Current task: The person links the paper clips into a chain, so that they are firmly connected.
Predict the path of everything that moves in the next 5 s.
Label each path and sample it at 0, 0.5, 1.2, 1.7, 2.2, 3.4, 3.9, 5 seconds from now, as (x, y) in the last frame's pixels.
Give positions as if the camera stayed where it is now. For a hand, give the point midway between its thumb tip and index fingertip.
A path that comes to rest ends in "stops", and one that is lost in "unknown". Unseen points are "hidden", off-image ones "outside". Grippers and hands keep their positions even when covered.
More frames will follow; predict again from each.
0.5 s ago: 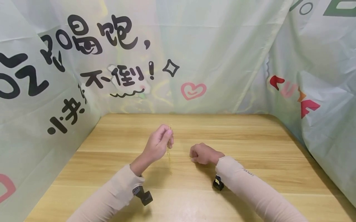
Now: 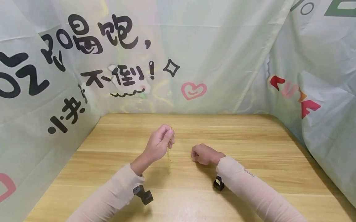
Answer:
yellow paper clip chain: (169, 153) (167, 154) (167, 154) (168, 154) (176, 136) (179, 139) stops
yellow paper clip: (192, 155) (192, 153) (191, 141) (190, 138) (182, 133) (181, 137) stops
left hand: (175, 134) (175, 135) (176, 136) (178, 138) (179, 141) (181, 144) stops
right hand: (196, 160) (196, 152) (193, 142) (191, 138) (186, 133) (184, 134) (185, 136) (187, 132)

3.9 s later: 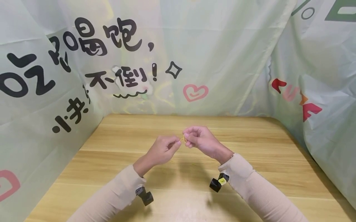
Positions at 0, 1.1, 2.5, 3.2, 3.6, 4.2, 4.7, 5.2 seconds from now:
yellow paper clip chain: (181, 140) (182, 139) (175, 152) (170, 153) (170, 154) (172, 156) stops
yellow paper clip: hidden hidden hidden hidden hidden hidden (193, 156) (191, 145)
left hand: (183, 146) (183, 146) (180, 140) (175, 138) (176, 138) stops
right hand: (186, 136) (189, 133) (187, 135) (193, 159) (196, 164) (199, 165) (196, 158) (192, 148)

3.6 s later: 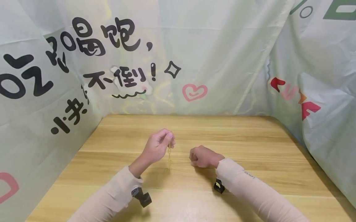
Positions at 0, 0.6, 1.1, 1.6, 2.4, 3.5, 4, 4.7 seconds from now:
yellow paper clip chain: (170, 154) (171, 156) (172, 157) (172, 158) (169, 162) (169, 166) stops
yellow paper clip: hidden hidden (192, 156) (190, 145) (188, 138) stops
left hand: (175, 139) (177, 139) (177, 139) (178, 140) (181, 143) (184, 145) stops
right hand: (195, 164) (198, 164) (196, 157) (191, 148) (190, 140) stops

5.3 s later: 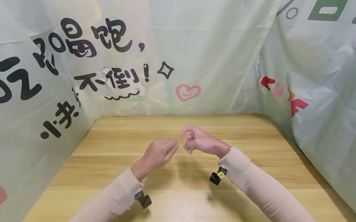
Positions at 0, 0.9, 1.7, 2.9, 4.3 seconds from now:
yellow paper clip chain: (169, 166) (168, 164) (174, 153) (158, 158) (158, 162)
yellow paper clip: (184, 143) (184, 142) (178, 138) hidden hidden
left hand: (181, 147) (179, 149) (179, 143) (160, 130) (164, 132)
right hand: (186, 143) (188, 141) (180, 136) (177, 155) (176, 166)

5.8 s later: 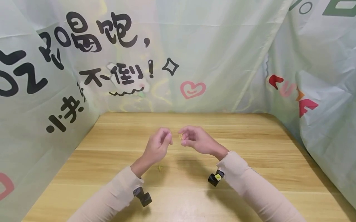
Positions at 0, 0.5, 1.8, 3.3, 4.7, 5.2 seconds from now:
yellow paper clip chain: (160, 165) (160, 166) (160, 167) (182, 135) (197, 126) (199, 135)
left hand: (174, 137) (179, 141) (179, 140) (191, 141) (181, 158) (172, 150)
right hand: (182, 139) (183, 135) (182, 137) (183, 118) (215, 91) (225, 104)

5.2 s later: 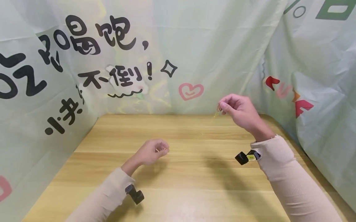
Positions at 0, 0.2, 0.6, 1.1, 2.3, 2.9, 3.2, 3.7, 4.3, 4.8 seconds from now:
yellow paper clip chain: (197, 136) (197, 142) (193, 153) (187, 156) (180, 155) (180, 152) (181, 151) (181, 149) (182, 148) (183, 146)
left hand: (171, 151) (171, 150) (175, 146) (178, 141) (178, 138) (178, 139) (180, 139) (179, 136) (180, 135) (183, 137)
right hand: (223, 105) (220, 113) (209, 125) (197, 131) (189, 135) (189, 135) (187, 137) (186, 139) (188, 137) (188, 134)

